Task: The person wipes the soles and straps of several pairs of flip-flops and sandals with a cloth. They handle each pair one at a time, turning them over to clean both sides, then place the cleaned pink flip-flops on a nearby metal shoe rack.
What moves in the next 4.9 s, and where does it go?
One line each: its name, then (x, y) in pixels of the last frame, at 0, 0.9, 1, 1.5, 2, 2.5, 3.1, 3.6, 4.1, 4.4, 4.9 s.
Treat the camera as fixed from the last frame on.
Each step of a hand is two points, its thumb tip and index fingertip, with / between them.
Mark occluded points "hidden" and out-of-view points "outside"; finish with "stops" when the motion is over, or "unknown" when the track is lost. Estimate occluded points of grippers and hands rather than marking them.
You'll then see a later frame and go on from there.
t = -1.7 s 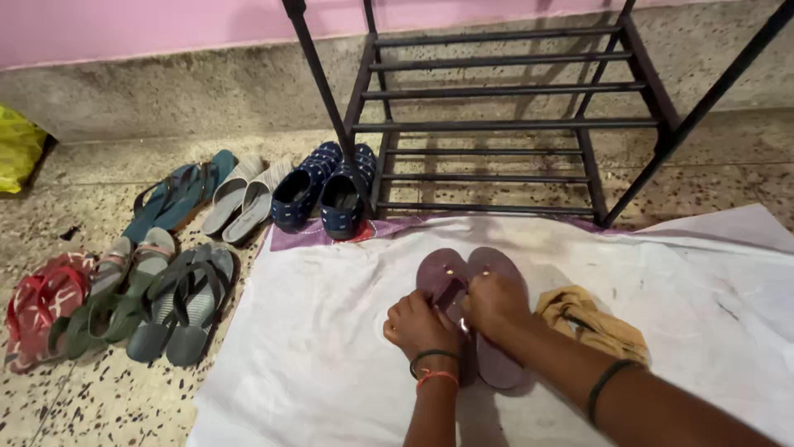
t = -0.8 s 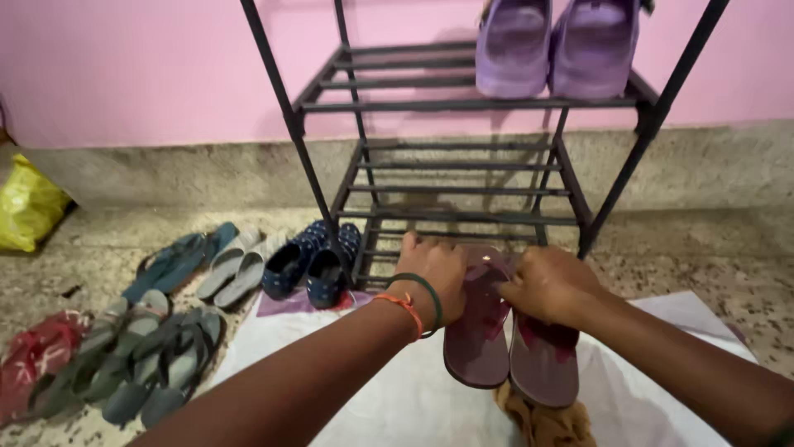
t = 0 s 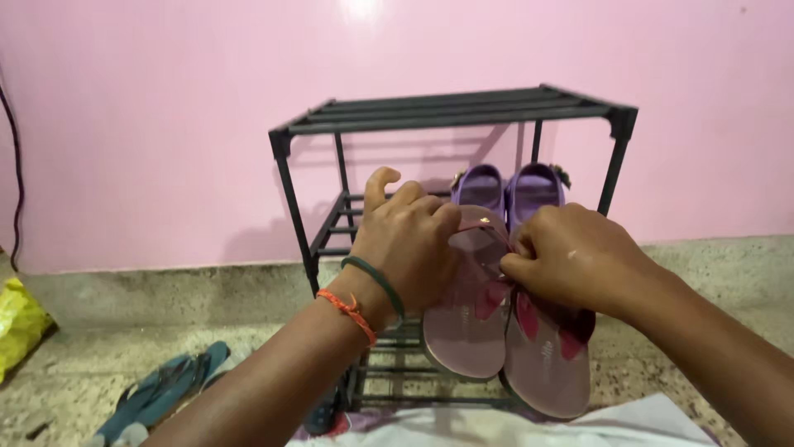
pink flip-flop: (469, 296) (432, 230) (426, 230) (477, 196) (545, 86) (526, 128) (529, 119) (530, 112) (525, 67) hidden hidden
pink flip-flop: (548, 333) (499, 253) (490, 252) (565, 229) (607, 94) (569, 131) (573, 107) (571, 101) (577, 63) hidden hidden
left hand: (450, 243)/(451, 228) (411, 203)/(415, 185) (404, 201)/(412, 187) (452, 160)/(460, 139) (510, 59)/(510, 45) (496, 106)/(495, 101) (516, 120)/(498, 116) (525, 122)/(509, 107) (491, 116)/(491, 112) (436, 250)/(438, 237) (430, 375)/(436, 349)
right hand: (508, 268)/(538, 289) (469, 216)/(494, 230) (463, 217)/(490, 229) (520, 176)/(543, 195) (559, 70)/(572, 83) (535, 108)/(543, 114) (564, 128)/(569, 121) (570, 126)/(568, 111) (503, 159)/(492, 126) (446, 269)/(441, 241) (460, 388)/(446, 362)

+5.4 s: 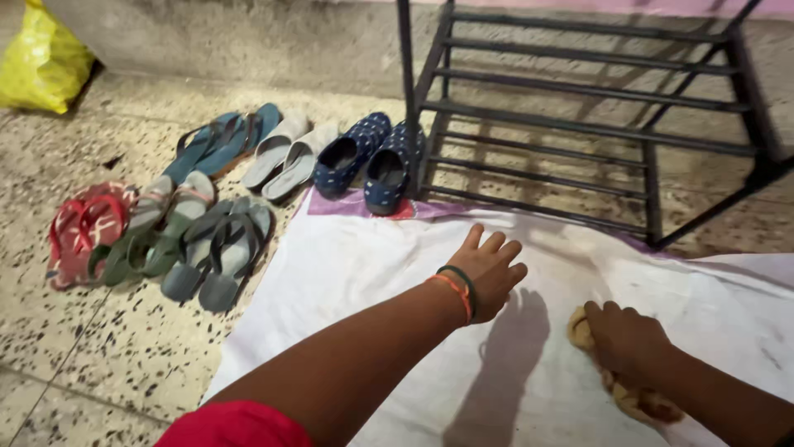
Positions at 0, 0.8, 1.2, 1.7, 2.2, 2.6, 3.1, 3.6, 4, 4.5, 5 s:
tan cleaning cloth: (614, 372) (423, 283) (351, 263) (329, 258) (408, 256) (515, 274) (447, 292) stops
dark grey striped flip-flop: (196, 251) (196, 251) (192, 228) (205, 228) (270, 223) (374, 244) (351, 227) stops
dark grey striped flip-flop: (236, 256) (236, 256) (242, 215) (257, 222) (315, 226) (413, 255) (410, 247) stops
pair of red patterned flip-flops: (87, 232) (87, 232) (87, 232) (87, 232) (87, 232) (87, 232) (87, 232) (99, 169) (119, 183) (153, 193) (189, 228)
green strappy sandal: (134, 227) (134, 227) (134, 227) (134, 227) (134, 227) (134, 227) (134, 227) (134, 227) (134, 227) (207, 210) (256, 251)
green strappy sandal: (176, 223) (176, 223) (176, 223) (176, 223) (176, 223) (176, 223) (176, 223) (190, 170) (203, 183) (254, 219) (297, 268)
left hand: (504, 298)/(514, 273) (339, 257)/(339, 232) (238, 226)/(227, 211) (240, 222)/(232, 213) (303, 222)/(292, 213) (409, 254)/(399, 238) (262, 202)/(260, 199) (144, 192)/(117, 182) (153, 202)/(137, 189) (192, 223)/(187, 209) (276, 233)/(270, 222)
right hand: (606, 367)/(599, 325) (377, 205)/(383, 195) (305, 214)/(311, 194) (293, 221)/(298, 207) (396, 185)/(398, 177) (483, 196)/(488, 193) (312, 236)/(319, 223) (190, 219)/(166, 197) (202, 228)/(202, 221) (244, 268)/(252, 262) (402, 305)/(383, 294)

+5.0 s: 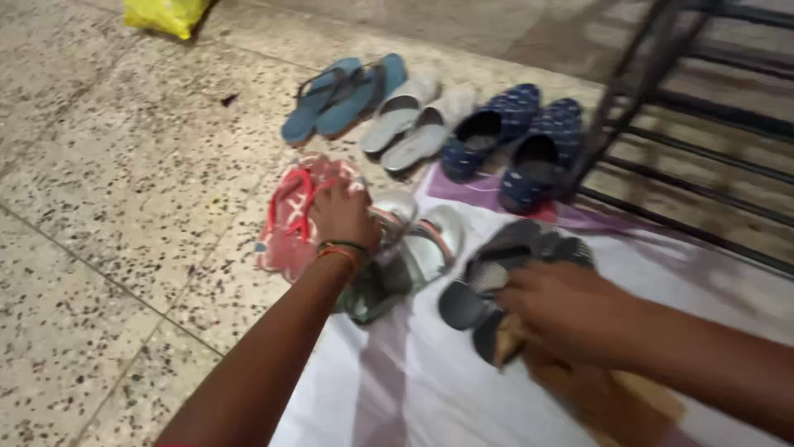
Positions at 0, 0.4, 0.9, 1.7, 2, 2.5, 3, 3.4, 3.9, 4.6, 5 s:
tan cleaning cloth: (589, 387) (593, 360) (589, 364) outside outside outside outside outside outside outside (782, 321)
dark grey striped flip-flop: (486, 273) (513, 250) (495, 259) (553, 294) (589, 310) (586, 311) (589, 299) stops
dark grey striped flip-flop: (536, 286) (559, 258) (544, 264) (606, 302) (661, 333) (667, 337) (674, 355) (674, 355) (679, 335) (726, 391) (743, 393)
green strappy sandal: (370, 242) (348, 233) stops
left hand: (376, 214)/(369, 200) (521, 269)/(517, 247) (518, 253)/(508, 238) (592, 268)/(569, 259) (656, 313)/(637, 296) (655, 336)/(641, 305) outside/(785, 331) outside (683, 301)/(677, 270) (705, 341)/(695, 319) outside/(697, 324)
right hand: (537, 331)/(511, 312) (657, 411)/(632, 348) (619, 367)/(621, 350) outside outside outside outside outside outside outside (767, 370)/(762, 307)

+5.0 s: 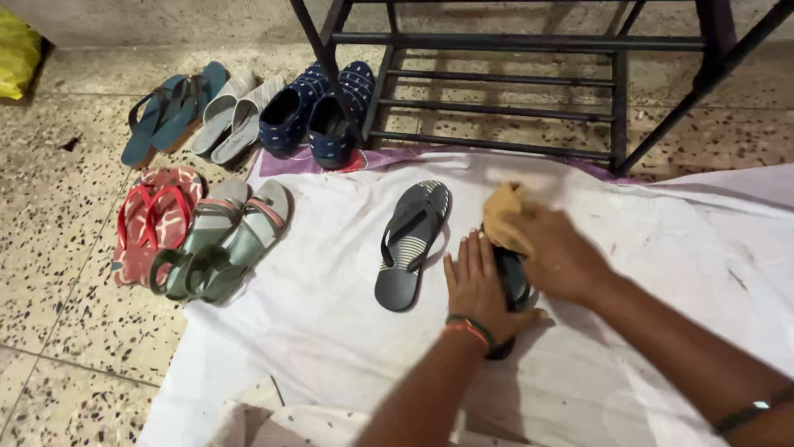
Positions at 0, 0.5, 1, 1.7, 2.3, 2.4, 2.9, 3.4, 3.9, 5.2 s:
tan cleaning cloth: (509, 217) (532, 283) (479, 221) (555, 278) (521, 296) (526, 302) (520, 280) (556, 353) (548, 345) (516, 207)
dark grey striped flip-flop: (506, 283) (501, 272) (501, 279) (498, 272) stops
left hand: (544, 320)/(478, 240) (524, 317)/(470, 247) (527, 308)/(472, 246) (532, 311)/(465, 246) (471, 218)/(480, 213) (488, 214)/(484, 230) (485, 221)/(483, 214) (482, 213)/(484, 218) (485, 219)/(484, 221) (518, 302)/(487, 247)
right hand: (518, 260)/(504, 212) (547, 300)/(533, 282) (482, 239)/(474, 228) (561, 277)/(561, 270) (486, 325)/(480, 297) (486, 333)/(484, 295) (495, 304)/(496, 284) (502, 385)/(472, 383) (514, 353)/(474, 333) (527, 212)/(508, 195)

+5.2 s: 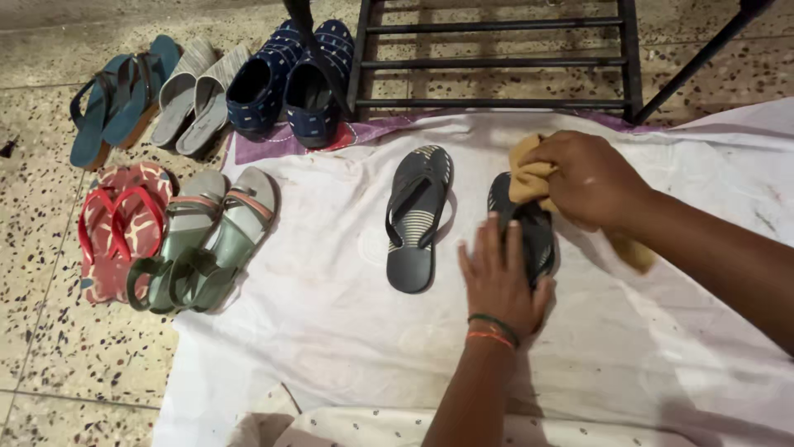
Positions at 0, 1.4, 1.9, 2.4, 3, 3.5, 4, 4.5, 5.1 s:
tan cleaning cloth: (540, 176) (547, 167) (527, 188) (544, 205) (524, 224) (533, 226) (537, 239) (549, 184) (548, 222)
left hand: (549, 280)/(510, 224) (547, 280)/(509, 226) (547, 280)/(507, 227) (554, 277)/(497, 222) (545, 266)/(477, 225) (543, 268)/(489, 218) (537, 280)/(485, 225) (561, 267)/(488, 215) (565, 265)/(483, 220)
right hand: (553, 181)/(530, 164) (555, 188)/(543, 171) (523, 200)/(503, 190) (568, 229)/(549, 209) (530, 265)/(519, 217) (514, 282)/(506, 244) (541, 285)/(514, 263) (552, 174)/(527, 164) (555, 214)/(541, 201)

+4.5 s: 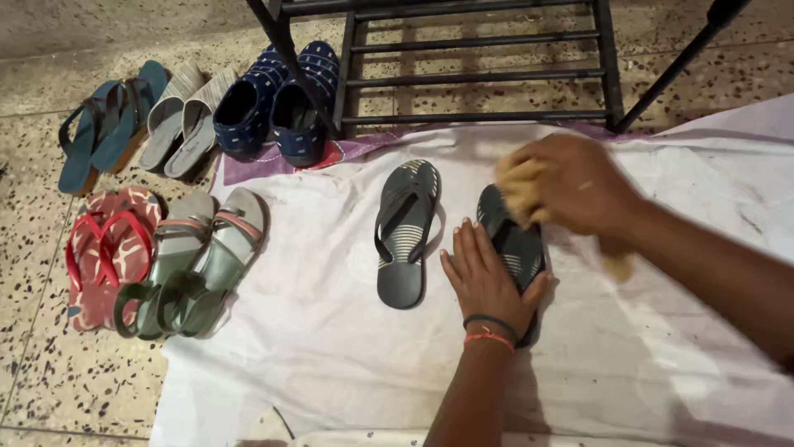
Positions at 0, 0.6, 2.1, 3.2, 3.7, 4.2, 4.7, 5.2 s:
tan cleaning cloth: (531, 192) (535, 229) (544, 244) (573, 240) (510, 209) (499, 197) (509, 183) (548, 221)
right hand: (534, 182)/(510, 173) (541, 221)/(527, 208) (538, 237)/(539, 214) (588, 252)/(570, 235) (530, 236)/(511, 210) (497, 230)/(471, 207) (524, 207)/(509, 191) (571, 251)/(547, 235)

